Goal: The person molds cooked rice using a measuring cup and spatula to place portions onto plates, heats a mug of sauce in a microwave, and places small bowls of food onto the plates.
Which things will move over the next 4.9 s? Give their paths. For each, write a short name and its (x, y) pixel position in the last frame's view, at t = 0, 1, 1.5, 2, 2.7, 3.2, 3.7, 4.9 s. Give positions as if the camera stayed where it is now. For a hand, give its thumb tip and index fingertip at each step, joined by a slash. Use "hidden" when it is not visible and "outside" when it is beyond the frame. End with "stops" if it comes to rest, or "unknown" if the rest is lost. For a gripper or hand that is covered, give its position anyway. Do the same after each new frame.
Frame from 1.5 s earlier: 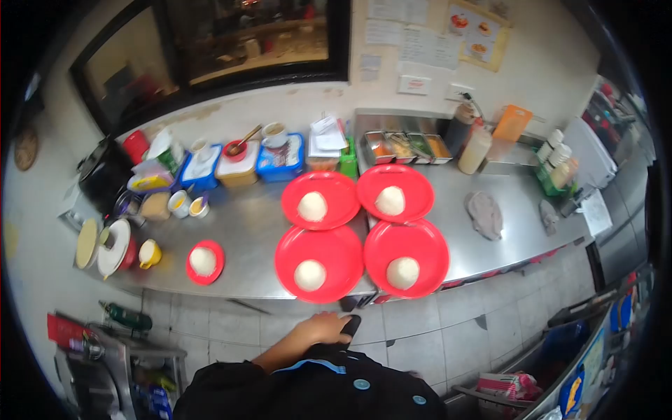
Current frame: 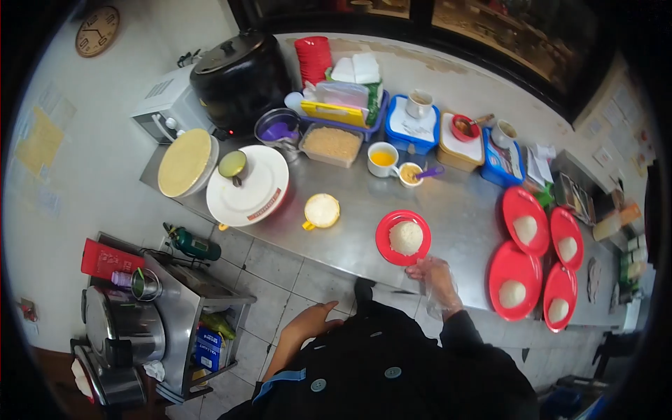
white mug of brown sauce: (419, 103) (419, 103) (410, 72) (382, 78) (375, 116) (381, 119) (376, 118) (411, 110)
blue container lid: (413, 120) (413, 120) (420, 103) (417, 76) stops
metal ladle: hidden hidden (412, 134) (410, 130) (412, 120) (426, 106) (411, 120) (425, 86)
left hand: (343, 323)/(336, 302) (405, 123)/(406, 117) (405, 73)/(408, 84) (365, 78)/(371, 92) (361, 115)/(366, 129) (368, 118)/(370, 132) (362, 116)/(363, 132) (403, 106)/(403, 120)
right hand: (424, 260)/(418, 259) (431, 144)/(430, 139) (440, 119)/(439, 118) (413, 114)/(418, 108) (444, 124)/(444, 124) (444, 120)/(443, 118) (438, 124)/(437, 125) (458, 108)/(456, 102)

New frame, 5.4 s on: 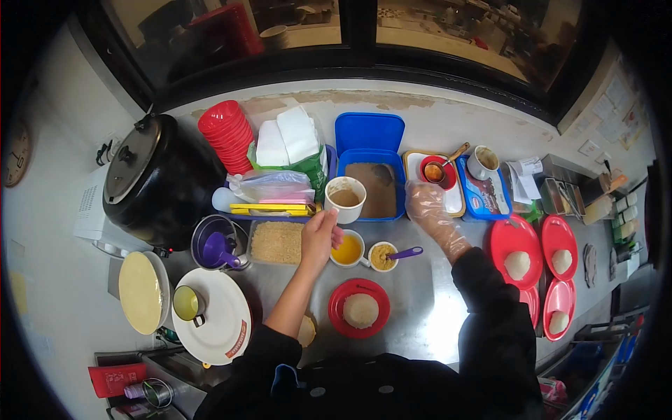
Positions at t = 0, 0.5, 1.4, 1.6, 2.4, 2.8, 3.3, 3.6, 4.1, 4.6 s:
white mug of brown sauce: (344, 198) (352, 198) (338, 199) (334, 202) (356, 186) (336, 207) (367, 193) (373, 183) (305, 242) (112, 339)
metal ladle: (390, 177) (388, 170) (383, 192) (376, 191) (394, 156) (370, 190) (388, 165) (390, 166) (380, 196) (380, 196)
left hand: (332, 208)/(335, 225) (340, 203)/(343, 218) (323, 214)/(330, 227) (318, 214)/(323, 229) (342, 197)/(348, 211) (318, 220)/(325, 234) (354, 200)/(358, 214) (361, 198)/(367, 208) (279, 268)/(294, 268) (116, 358)/(125, 358)
right hand: (413, 192)/(414, 193) (427, 186)/(425, 182) (411, 201)/(411, 202) (408, 204)/(406, 202) (432, 174)/(427, 167) (397, 200)/(398, 201) (439, 179)/(435, 173) (444, 205)/(440, 191) (416, 207)/(416, 204) (146, 288)/(138, 278)

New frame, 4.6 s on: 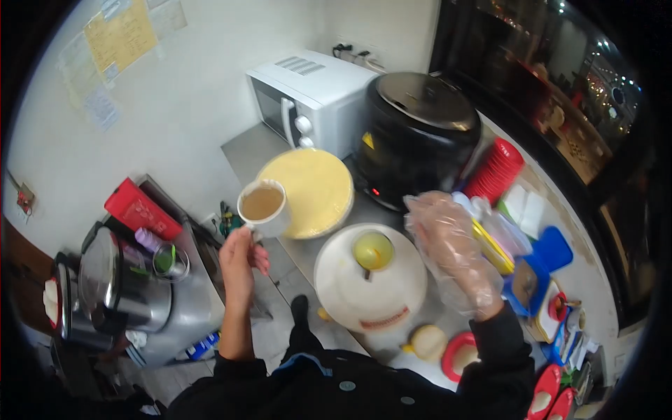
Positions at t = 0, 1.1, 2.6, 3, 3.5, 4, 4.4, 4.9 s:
white mug of brown sauce: (264, 207) (277, 115) hidden hidden hidden hidden hidden hidden
white microwave door: (272, 110) (225, 100) (271, 105) (271, 105) (271, 105) hidden hidden hidden
left hand: (243, 229)/(256, 239) (272, 123)/(276, 132) (309, 146)/(303, 147) (302, 137)/(295, 138) (341, 392)/(362, 376) outside/(366, 409) outside outside
right hand: (419, 220)/(416, 204) (203, 139)/(206, 140) (291, 120)/(286, 105) (416, 259)/(433, 237) outside outside outside unknown

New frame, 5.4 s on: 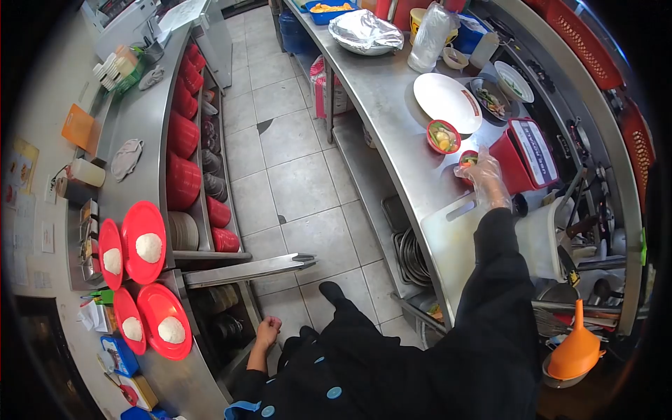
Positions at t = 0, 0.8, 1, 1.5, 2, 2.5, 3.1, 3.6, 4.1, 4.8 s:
small red bowl of vegetable soup: (469, 163) (291, 184) (173, 250) (132, 331) (152, 344) (155, 339) stops
small red bowl of vegetable soup: (443, 136) (443, 136) (443, 136) (443, 136) (443, 136) (443, 136) (439, 133) (438, 132) (396, 127) (131, 242)
left hand: (279, 321)/(279, 322) (266, 357)/(267, 358) (257, 371)/(258, 368) (178, 356)/(171, 356) (180, 358)/(172, 358) (208, 375)/(208, 369) (288, 301)/(282, 291) (279, 293)/(273, 285) (269, 302)/(263, 293) (244, 361)/(240, 357)
right hand: (462, 170)/(484, 147) (282, 228)/(256, 159) (175, 291)/(138, 244) (137, 354)/(108, 328) (157, 363)/(130, 339) (178, 282)/(156, 250) (434, 147)/(460, 115) (432, 144)/(451, 109) (393, 143)/(397, 93) (125, 268)/(101, 235)

